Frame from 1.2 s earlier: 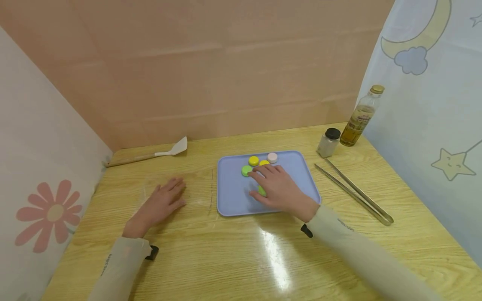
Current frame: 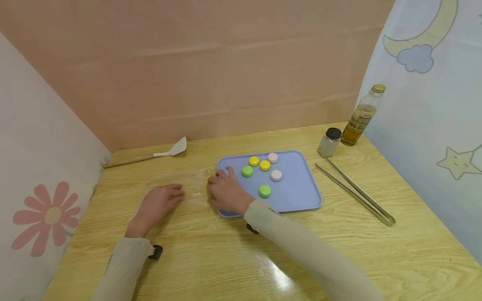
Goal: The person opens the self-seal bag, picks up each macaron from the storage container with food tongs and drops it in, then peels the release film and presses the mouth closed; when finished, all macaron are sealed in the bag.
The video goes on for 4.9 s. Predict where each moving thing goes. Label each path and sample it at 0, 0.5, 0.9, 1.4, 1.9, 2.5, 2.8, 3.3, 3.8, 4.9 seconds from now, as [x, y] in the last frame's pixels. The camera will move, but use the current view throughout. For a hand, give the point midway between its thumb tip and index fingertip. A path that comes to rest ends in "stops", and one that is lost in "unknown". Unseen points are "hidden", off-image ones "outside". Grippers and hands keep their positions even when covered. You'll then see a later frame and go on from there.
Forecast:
left hand: [185, 197] [182, 194] [178, 191] stops
right hand: [212, 198] [211, 198] [211, 198] [211, 198] [219, 188] [274, 184] [304, 190] [376, 210] [394, 214] [373, 199]

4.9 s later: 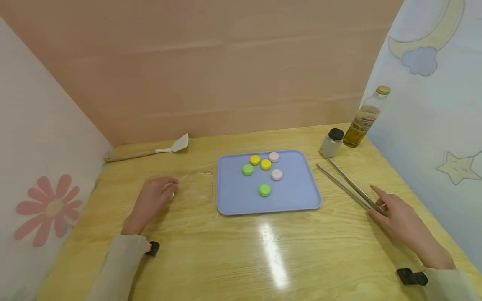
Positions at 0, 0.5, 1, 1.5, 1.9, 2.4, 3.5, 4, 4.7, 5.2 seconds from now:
metal food tongs: [359, 192] [359, 192] [355, 189] [357, 188] [358, 188] [356, 186] [324, 193] [312, 190] [308, 189] [307, 188]
right hand: [374, 201] [368, 199] [368, 199] [371, 197] [373, 196] [373, 196] [342, 203] [332, 201] [326, 198] [327, 198]

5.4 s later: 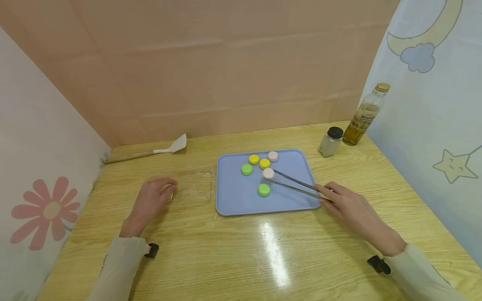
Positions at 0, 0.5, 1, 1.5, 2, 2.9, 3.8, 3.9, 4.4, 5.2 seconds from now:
metal food tongs: [300, 187] [277, 187] [250, 186] [233, 185] [218, 188] [203, 191] [235, 183] [239, 182] [268, 187] [311, 204]
pink macaron: [268, 173] [243, 179] [217, 181] [201, 184] [187, 190] [173, 194] stops
right hand: [321, 196] [293, 195] [266, 190] [247, 188] [230, 189] [215, 193] [248, 187] [254, 187] [289, 195] [330, 214]

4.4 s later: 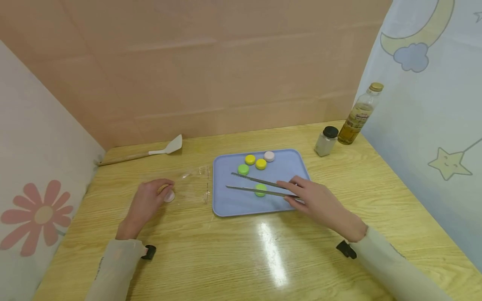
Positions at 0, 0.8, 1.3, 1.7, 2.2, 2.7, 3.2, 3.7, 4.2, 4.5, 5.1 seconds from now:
metal food tongs: [265, 187] [308, 204] [301, 204] [297, 201] [297, 200] [297, 201] [290, 196] [266, 193] [247, 189] [240, 187] [222, 187]
green macaron: [261, 191] [261, 191] [261, 191] [261, 191] [261, 191] [260, 189] [254, 186] [231, 186] [213, 184] [206, 184] [191, 186]
right hand: [286, 195] [326, 214] [321, 214] [317, 211] [318, 211] [318, 211] [311, 207] [289, 201] [268, 196] [258, 193] [239, 191]

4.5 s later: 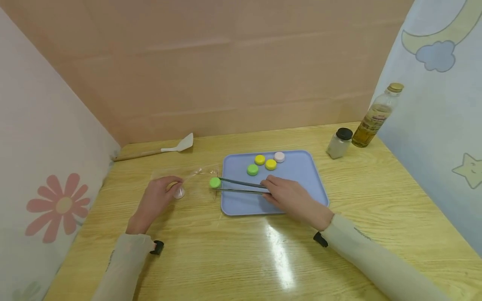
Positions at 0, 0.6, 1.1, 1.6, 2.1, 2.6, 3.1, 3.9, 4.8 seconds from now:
metal food tongs: [248, 187] [231, 186] [218, 184] [213, 185] [218, 185] [232, 184] [252, 187] [291, 191] [286, 183]
green macaron: [215, 182] [200, 184] [188, 182] stops
right hand: [266, 194] [247, 191] [235, 188] [229, 189] [234, 189] [250, 190] [273, 195] [313, 203] [306, 193]

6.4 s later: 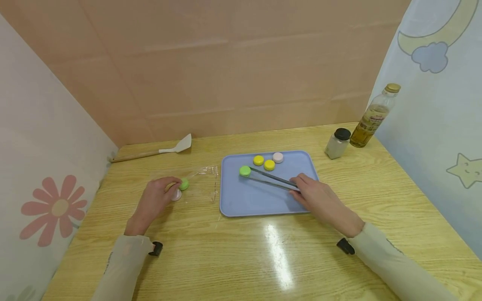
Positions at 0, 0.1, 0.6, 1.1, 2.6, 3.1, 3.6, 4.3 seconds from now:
metal food tongs: [276, 182] [274, 182] [258, 184] [237, 188] [212, 192] [217, 192] [229, 188] [252, 186]
green macaron: [245, 171] [243, 171] [226, 175] [205, 184] [183, 191] stops
right hand: [295, 190] [293, 190] [277, 191] [255, 194] [230, 196] [235, 197] [248, 194] [273, 196]

